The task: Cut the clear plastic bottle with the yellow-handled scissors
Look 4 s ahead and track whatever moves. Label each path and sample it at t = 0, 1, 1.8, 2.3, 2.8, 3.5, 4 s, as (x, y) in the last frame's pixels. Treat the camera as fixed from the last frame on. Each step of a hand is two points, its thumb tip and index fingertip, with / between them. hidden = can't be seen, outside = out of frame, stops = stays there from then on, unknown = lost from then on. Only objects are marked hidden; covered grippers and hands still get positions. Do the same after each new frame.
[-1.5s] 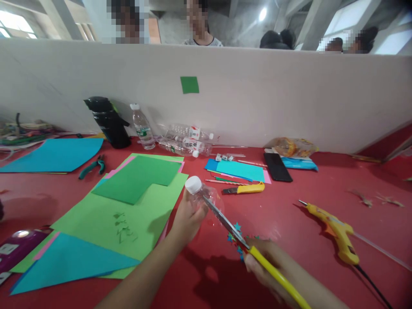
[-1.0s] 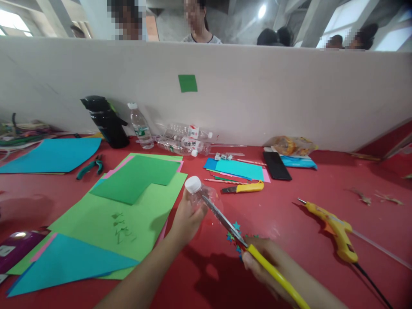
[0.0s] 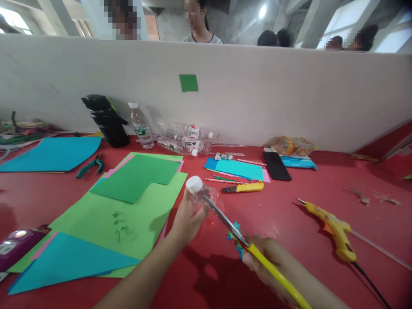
clear plastic bottle top with white cap: (206, 199) (197, 188) (197, 190) (222, 205) (228, 211) (225, 210) (224, 211)
yellow-handled scissors: (248, 246) (243, 243) (246, 247) (261, 217) (263, 216) (261, 226) (255, 232)
left hand: (208, 202)/(205, 190) (198, 187)/(197, 181) (189, 184)/(196, 182) (220, 205)/(223, 192) (227, 213)/(228, 200) (225, 209)/(230, 195) (222, 207)/(228, 198)
right hand: (235, 254)/(258, 264) (234, 252)/(252, 260) (237, 254)/(256, 257) (244, 220)/(253, 237) (243, 223)/(252, 237) (236, 229)/(239, 236) (233, 232)/(236, 242)

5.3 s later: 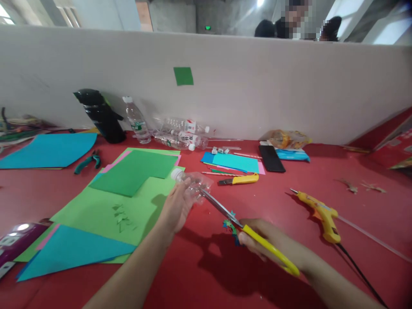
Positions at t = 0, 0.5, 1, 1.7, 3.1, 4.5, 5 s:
clear plastic bottle top with white cap: (192, 184) (197, 186) (198, 186) (194, 185) (200, 188) stops
left hand: (192, 178)/(195, 175) (196, 179)/(197, 178) (197, 179)/(199, 178) (195, 179)/(195, 177) (197, 184)/(200, 180) (202, 185)/(201, 183) (200, 186)/(202, 183)

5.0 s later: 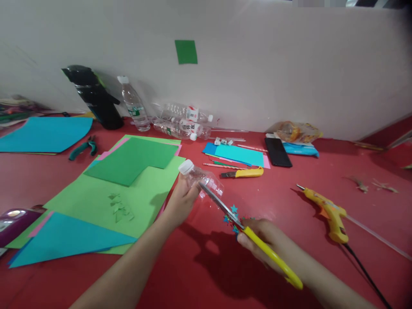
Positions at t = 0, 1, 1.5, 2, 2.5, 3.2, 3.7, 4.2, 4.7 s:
clear plastic bottle top with white cap: (202, 180) (204, 182) (204, 183) (204, 183) (205, 184) (204, 183) (193, 176) stops
yellow-handled scissors: (245, 229) (244, 229) (244, 227) (244, 227) (245, 227) (242, 225) (249, 214) (244, 219) (241, 224)
left hand: (201, 178)/(203, 175) (201, 181)/(202, 176) (203, 183)/(204, 179) (203, 185)/(204, 176) (202, 187)/(203, 178) (205, 183)/(205, 180) (191, 177)/(191, 167) (190, 178)/(191, 168) (195, 178)/(193, 171)
right hand: (233, 236)/(252, 248) (232, 235)/(251, 246) (233, 234)/(251, 248) (233, 230)/(249, 247) (233, 233)/(251, 244) (229, 232)/(248, 244) (239, 219)/(252, 235) (235, 227)/(248, 235) (232, 233)/(247, 237)

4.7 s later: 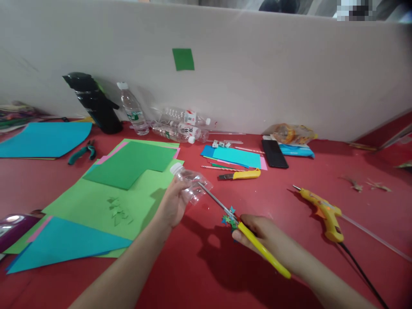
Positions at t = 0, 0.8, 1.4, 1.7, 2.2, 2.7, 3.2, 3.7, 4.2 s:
yellow-handled scissors: (239, 225) (243, 230) stops
left hand: (193, 181)/(191, 173) (192, 174)/(193, 172) (194, 175)/(195, 174) (193, 174)/(193, 173) (194, 176)/(193, 173) (193, 176)/(193, 173) (195, 178)/(195, 175) (195, 178)/(195, 174) (198, 180)/(200, 178)
right hand: (230, 234)/(245, 238) (236, 243)/(251, 249) (234, 239)/(251, 249) stops

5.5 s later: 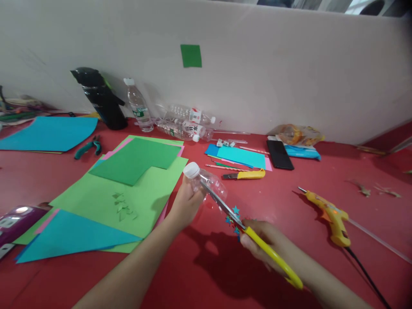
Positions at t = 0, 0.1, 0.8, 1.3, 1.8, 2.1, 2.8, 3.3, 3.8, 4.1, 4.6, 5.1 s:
clear plastic bottle top with white cap: (207, 184) (207, 184) (207, 184) (206, 185) (206, 185) (204, 183) (204, 184) (204, 184) (206, 185) (206, 185) (194, 177) (197, 177)
yellow-handled scissors: (246, 229) (246, 229) (246, 229) (247, 229) (247, 228) (251, 225) (247, 226) (246, 228) (246, 228) (246, 227) (249, 217) (246, 221)
left hand: (207, 182)/(208, 179) (207, 183)/(208, 179) (206, 185)/(207, 179) (206, 186)/(209, 180) (202, 188)/(206, 179) (204, 190)/(206, 180) (203, 189)/(207, 181) (204, 188)/(207, 180) (206, 189)/(208, 184) (205, 188)/(208, 182) (198, 177)/(194, 168) (195, 176)/(195, 169)
right hand: (234, 237)/(252, 247) (234, 237)/(252, 246) (235, 236)/(252, 247) (236, 234)/(253, 248) (238, 232)/(250, 248) (240, 229)/(253, 249) (235, 232)/(251, 247) (236, 233)/(249, 248) (233, 233)/(251, 246) (233, 232)/(251, 245) (240, 221)/(250, 238) (236, 228)/(249, 239)

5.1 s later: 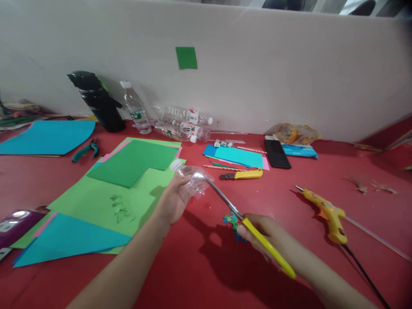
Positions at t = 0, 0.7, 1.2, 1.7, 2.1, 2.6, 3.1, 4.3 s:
yellow-handled scissors: (243, 221) (246, 226) (244, 231) (245, 231) (245, 230) (245, 231) stops
left hand: (191, 177)/(192, 170) (187, 169)/(190, 169) (190, 170)/(194, 170) (194, 173)/(197, 173) stops
right hand: (233, 228)/(246, 239) (238, 240)/(251, 242) (238, 243)/(251, 249) (238, 245)/(253, 251) (239, 241)/(253, 250) (236, 241)/(253, 250) (232, 240)/(252, 248) (230, 243)/(252, 250)

